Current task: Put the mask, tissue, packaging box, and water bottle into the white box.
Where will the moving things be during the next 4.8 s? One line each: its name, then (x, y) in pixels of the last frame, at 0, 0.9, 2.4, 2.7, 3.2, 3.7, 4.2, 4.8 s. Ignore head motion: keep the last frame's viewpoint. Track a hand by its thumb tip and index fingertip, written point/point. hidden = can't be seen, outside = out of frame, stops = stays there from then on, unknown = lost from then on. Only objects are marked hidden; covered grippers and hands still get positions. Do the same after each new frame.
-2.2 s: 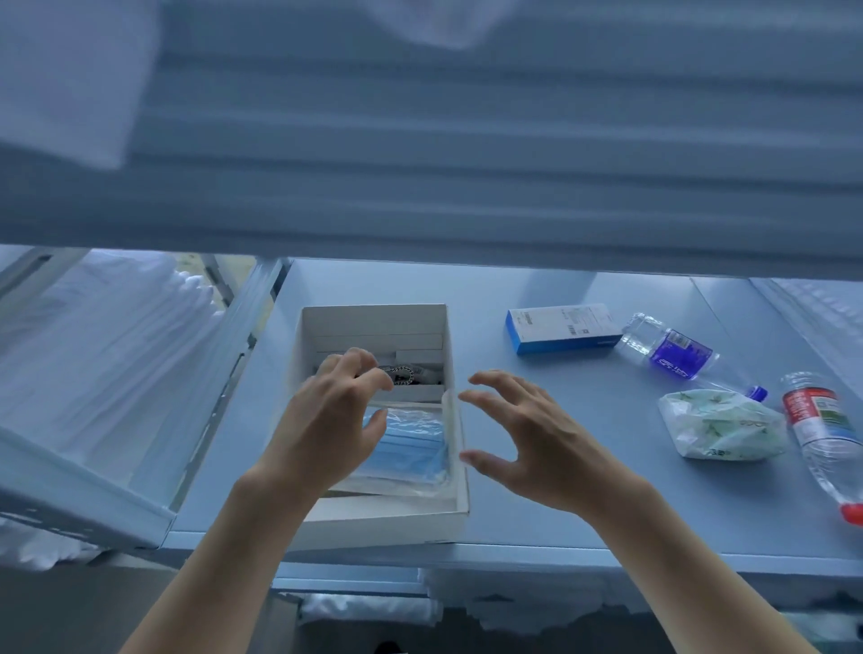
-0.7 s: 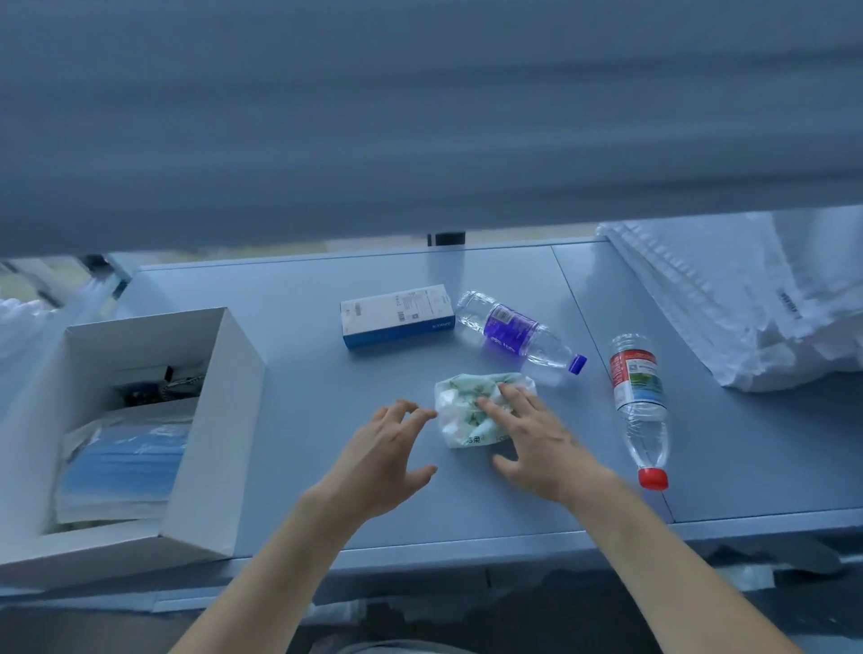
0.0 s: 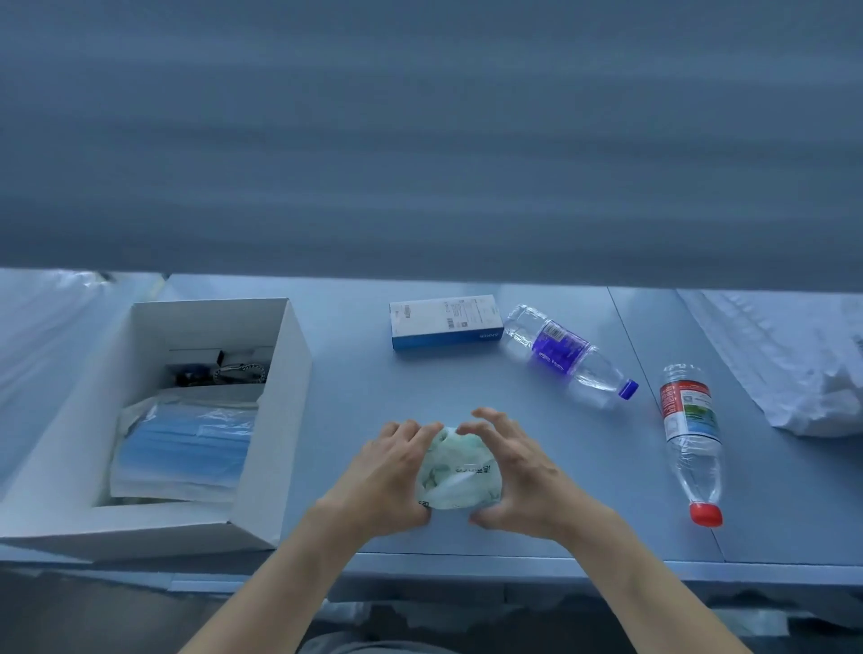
green and white tissue pack: (458, 471) (138, 416) (154, 485) stops
white and blue Anker box: (446, 322) (446, 322) (446, 322) (446, 322) (446, 322) (444, 319) (431, 360) (448, 457)
left hand: (428, 506)/(442, 425) (116, 470)/(110, 399) (194, 421)/(208, 376) (312, 402)/(317, 349) (418, 387)/(412, 341) (432, 372)/(424, 321) (420, 421)/(415, 365) (424, 544)/(425, 477)
right hand: (473, 514)/(460, 439) (200, 461)/(188, 378) (261, 428)/(254, 396) (370, 408)/(367, 371) (466, 396)/(462, 360) (478, 375)/(473, 329) (473, 391)/(464, 348) (505, 503)/(485, 460)

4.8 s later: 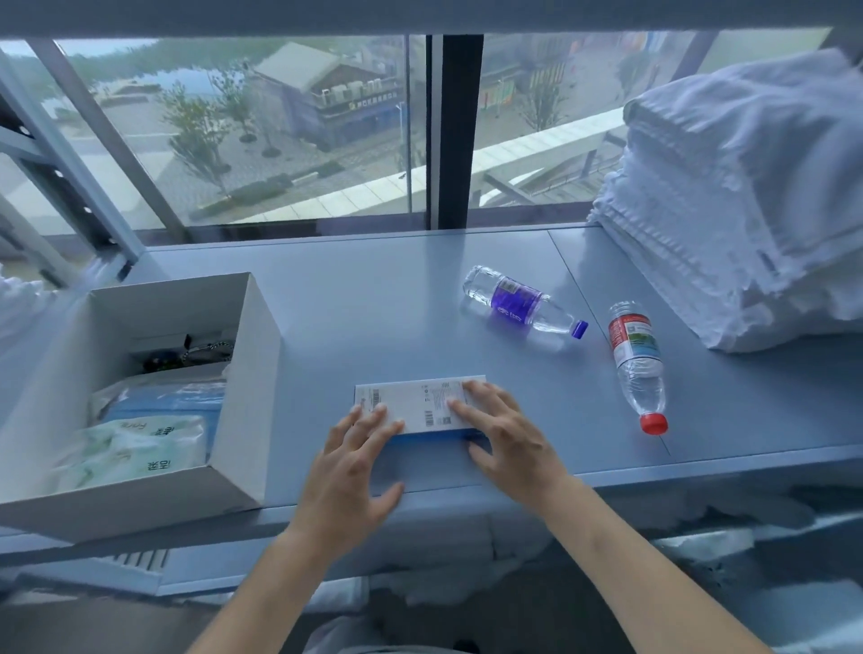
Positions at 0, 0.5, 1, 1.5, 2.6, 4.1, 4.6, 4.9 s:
white and blue Anker box: (422, 407) (440, 441) (436, 407) (444, 404) (455, 416) (180, 318) (206, 341) (216, 344)
left hand: (405, 482)/(400, 421) (409, 486)/(410, 430) (392, 400)/(407, 400) (403, 403)/(417, 372) (416, 442)/(430, 381) (58, 353)/(66, 297) (100, 368)/(116, 325) (108, 357)/(136, 330)
right hand: (478, 438)/(455, 402) (476, 467)/(464, 412) (467, 423)/(458, 393) (485, 400)/(468, 365) (507, 439)/(492, 376) (157, 337)/(153, 283) (203, 345)/(191, 319) (217, 341)/(209, 338)

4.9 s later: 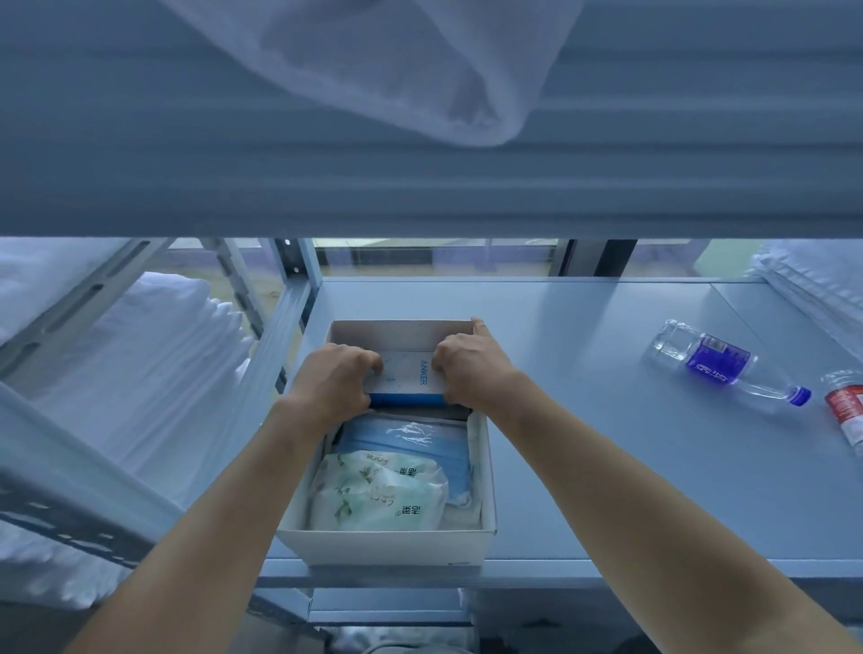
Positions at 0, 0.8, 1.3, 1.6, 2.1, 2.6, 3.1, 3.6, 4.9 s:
green and white tissue pack: (380, 492) (474, 500) (586, 506) (651, 517) stops
white and blue Anker box: (406, 378) (519, 387) (654, 393) (717, 399) (770, 395) stops
purple-label water bottle: (723, 361) (723, 361) (723, 361) (723, 361) (718, 357) (728, 384) (811, 413) (800, 367) (582, 437)
open white cardboard box: (396, 442) (495, 450) (613, 456) (671, 457) stops
left hand: (363, 390)/(381, 366) (449, 396)/(462, 377) (546, 398)/(555, 383) (587, 397)/(591, 378) (742, 396)/(739, 372) (792, 416)/(788, 382) (812, 425)/(815, 377) (790, 402)/(790, 339) (657, 501)/(622, 463)
right hand: (459, 383)/(451, 379) (546, 402)/(522, 377) (641, 407)/(613, 376) (654, 393)/(643, 369) (744, 386)/(747, 350) (773, 419)/(770, 386) (856, 453)/(844, 402) (862, 400)/(859, 342) (587, 417)/(562, 407)

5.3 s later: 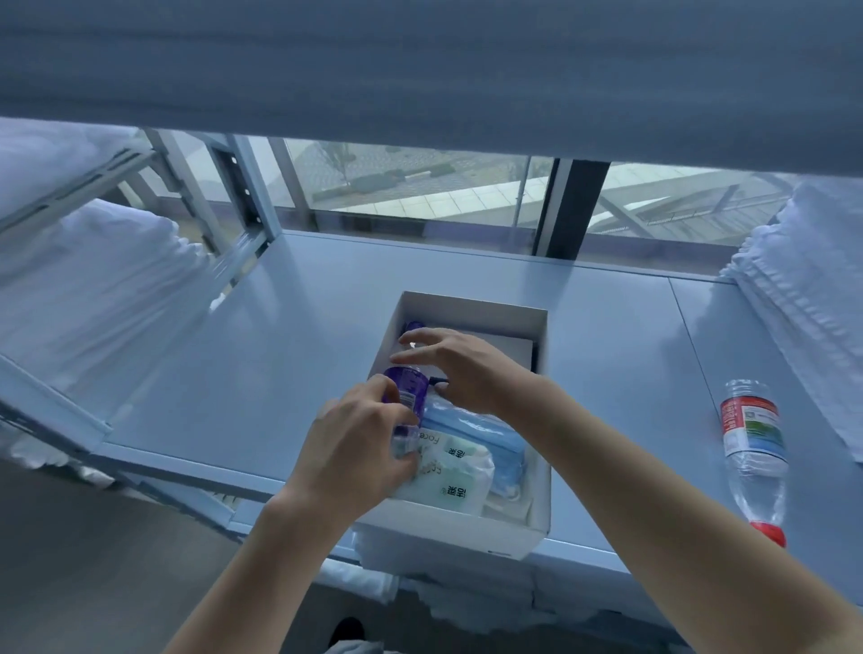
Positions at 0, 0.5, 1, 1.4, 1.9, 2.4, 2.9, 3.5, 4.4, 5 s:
red-label water bottle: (755, 454) (755, 454) (767, 440) (735, 479) (675, 484) (669, 483) (697, 461) (517, 368) (450, 399) (453, 399)
left hand: (425, 454)/(416, 418) (557, 433)/(558, 401) (707, 510)/(711, 475) (713, 571)/(716, 520) (670, 543)/(649, 472) (651, 537)/(642, 479) (678, 518)/(675, 451) (526, 432)/(498, 366) (451, 432)/(444, 414) (579, 522)/(542, 487)
right hand: (429, 382)/(391, 358) (585, 386)/(568, 347) (736, 484)/(733, 441) (720, 480)/(715, 458) (689, 514)/(662, 470) (684, 495)/(649, 459) (712, 470)/(684, 430) (523, 379)/(500, 342) (490, 391)/(433, 371) (560, 389)/(544, 402)

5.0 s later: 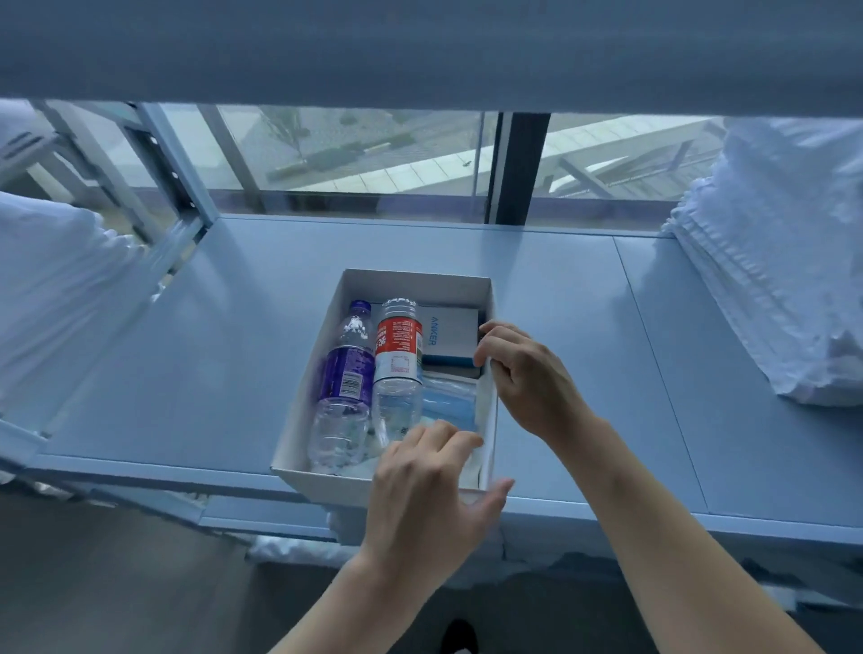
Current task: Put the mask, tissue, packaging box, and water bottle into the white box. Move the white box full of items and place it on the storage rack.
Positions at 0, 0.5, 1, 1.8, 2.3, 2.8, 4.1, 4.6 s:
white and blue Anker box: (446, 334) (499, 342) (476, 354) (418, 369) (415, 371) (416, 373) (404, 355) (346, 425)
purple-label water bottle: (347, 382) (386, 341) (381, 318) (365, 299) (364, 298) (368, 298) (313, 316) (231, 400)
red-label water bottle: (398, 373) (429, 356) (404, 346) (356, 336) (357, 335) (360, 336) (328, 353) (257, 444)
open white cardboard box: (399, 386) (426, 366) (395, 355) (334, 352) (343, 349) (345, 344) (337, 369) (266, 485)
left hand: (515, 478)/(482, 449) (455, 476)/(460, 449) (353, 448)/(386, 432) (246, 390)/(272, 380) (300, 413)/(287, 390) (307, 403)/(287, 389) (316, 454)/(293, 440) (268, 581)/(236, 580)
right hand: (501, 354)/(487, 368) (531, 389)/(511, 390) (460, 415)/(456, 394) (382, 425)/(371, 393) (403, 437)/(406, 414) (402, 437)/(405, 413) (422, 416)/(418, 397) (384, 498)/(373, 479)

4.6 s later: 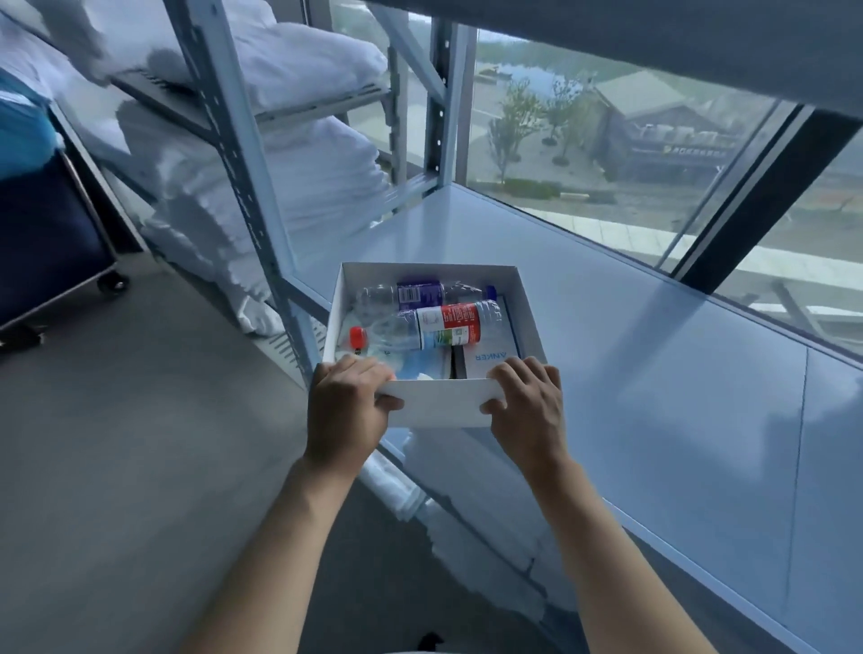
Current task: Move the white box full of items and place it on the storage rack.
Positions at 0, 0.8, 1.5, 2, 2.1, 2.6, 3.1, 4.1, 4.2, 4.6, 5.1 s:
white and blue Anker box: (489, 348) outside outside outside outside outside outside hidden hidden hidden hidden
purple-label water bottle: (419, 294) outside hidden hidden hidden hidden hidden hidden hidden hidden hidden
red-label water bottle: (425, 328) outside outside hidden hidden hidden hidden hidden hidden hidden hidden
open white cardboard box: (434, 342) outside outside outside outside hidden outside hidden hidden hidden hidden
left hand: (399, 407)/(387, 388) outside outside unknown
right hand: (491, 412)/(496, 388) outside outside outside outside outside outside unknown

